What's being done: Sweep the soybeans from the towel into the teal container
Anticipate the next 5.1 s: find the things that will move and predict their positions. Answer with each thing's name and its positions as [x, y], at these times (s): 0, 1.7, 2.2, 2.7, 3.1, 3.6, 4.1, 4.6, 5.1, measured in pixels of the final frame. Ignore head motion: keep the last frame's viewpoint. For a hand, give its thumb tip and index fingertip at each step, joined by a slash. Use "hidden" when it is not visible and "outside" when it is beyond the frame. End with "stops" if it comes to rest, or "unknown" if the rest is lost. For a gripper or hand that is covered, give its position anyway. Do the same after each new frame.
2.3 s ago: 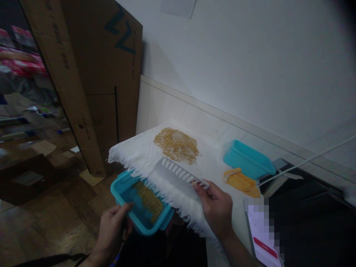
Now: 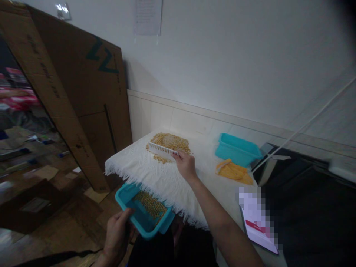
white slotted plastic scraper: [163, 152] [176, 155] [173, 156] [171, 157] [171, 157] [180, 160] [183, 172] [183, 175] [181, 175]
pile of soybeans: [169, 145] [175, 147] [175, 148] [175, 148] [176, 148] [175, 148] [171, 150] [169, 151] [168, 151]
right hand: [173, 154]/[171, 155] [185, 158]/[184, 159] [183, 160]/[182, 160] [181, 161]/[180, 162] [181, 162]/[179, 162] [191, 164]/[188, 164] [197, 179]/[194, 177] [197, 182]/[195, 180] [195, 183]/[194, 182]

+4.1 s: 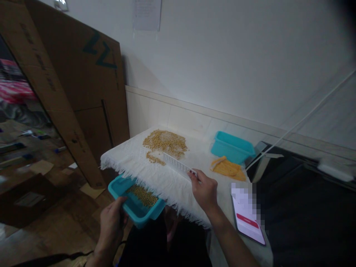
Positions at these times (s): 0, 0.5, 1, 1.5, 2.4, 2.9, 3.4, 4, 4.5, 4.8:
white slotted plastic scraper: [178, 167] [177, 169] [175, 170] [178, 172] [169, 170] [170, 165] [172, 167] [165, 169] [169, 163] [171, 164]
right hand: [191, 173]/[189, 172] [190, 176]/[188, 175] [189, 177]/[188, 176] [191, 177]/[190, 178] [182, 175]/[181, 175] [182, 174]/[183, 172] [184, 173]/[183, 172] [178, 176]/[177, 175] [181, 170]/[180, 169] [182, 168]/[182, 168]

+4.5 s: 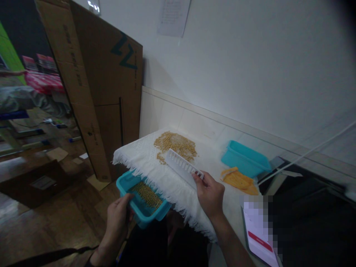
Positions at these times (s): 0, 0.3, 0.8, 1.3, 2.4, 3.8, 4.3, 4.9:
white slotted plastic scraper: [182, 167] [184, 168] [183, 170] [179, 170] [181, 164] [174, 171] [167, 174] [178, 163]
right hand: [195, 176]/[194, 174] [195, 174]/[194, 174] [195, 177]/[194, 177] [192, 176]/[190, 177] [192, 171]/[191, 170] [188, 177]/[186, 176] [181, 179]/[179, 179] [188, 168]/[188, 167]

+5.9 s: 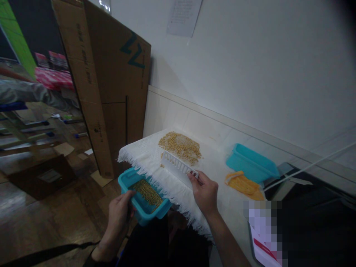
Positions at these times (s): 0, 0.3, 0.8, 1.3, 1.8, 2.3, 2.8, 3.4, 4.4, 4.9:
white slotted plastic scraper: [178, 168] [176, 170] [178, 167] [169, 175] [190, 166] [184, 170] [185, 176] [185, 177] [173, 176] [177, 162]
right hand: [190, 174]/[189, 174] [188, 175]/[187, 174] [189, 174]/[188, 173] [183, 182]/[180, 181] [201, 173]/[200, 172] [196, 178]/[195, 176] [198, 186]/[198, 183] [198, 186]/[197, 183] [188, 183]/[185, 182] [188, 167]/[187, 167]

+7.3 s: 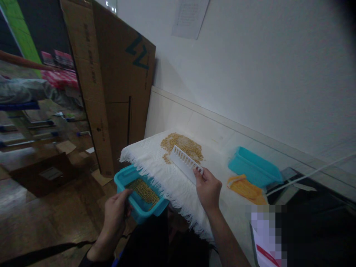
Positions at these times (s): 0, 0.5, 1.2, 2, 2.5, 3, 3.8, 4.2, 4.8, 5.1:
white slotted plastic scraper: [186, 164] [180, 167] [181, 173] [178, 174] [172, 173] [180, 162] [173, 161] [171, 160] [164, 163] [156, 167]
left hand: [132, 189]/[130, 203] [133, 189]/[130, 204] [133, 189]/[130, 204] [132, 189]/[129, 203] [131, 188]/[127, 202] [130, 188]/[128, 203] [130, 188]/[128, 203] [130, 187]/[127, 202] [128, 185]/[124, 200] [127, 184]/[123, 199]
right hand: [195, 170]/[194, 170] [191, 173]/[190, 172] [193, 180]/[191, 178] [191, 183]/[189, 180] [184, 181]/[182, 179] [189, 168]/[188, 170] [182, 165]/[181, 168] [180, 165]/[179, 168] [175, 167]/[173, 169] [169, 171]/[167, 176]

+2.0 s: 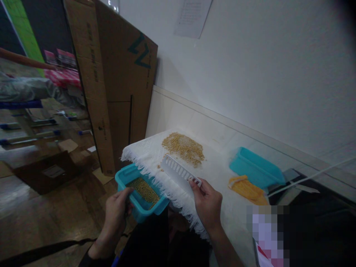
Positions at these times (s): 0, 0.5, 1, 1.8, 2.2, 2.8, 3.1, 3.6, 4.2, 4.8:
white slotted plastic scraper: [180, 173] [173, 172] [181, 161] [174, 161] [172, 159] [165, 162] [157, 166] [191, 160] [185, 159] [181, 160]
right hand: [192, 183]/[190, 180] [185, 180]/[183, 178] [190, 167]/[189, 170] [184, 164]/[182, 167] [181, 164]/[180, 167] [176, 166]/[174, 168] [170, 171]/[169, 175] [200, 165]/[199, 167] [194, 164]/[192, 166] [190, 166]/[188, 168]

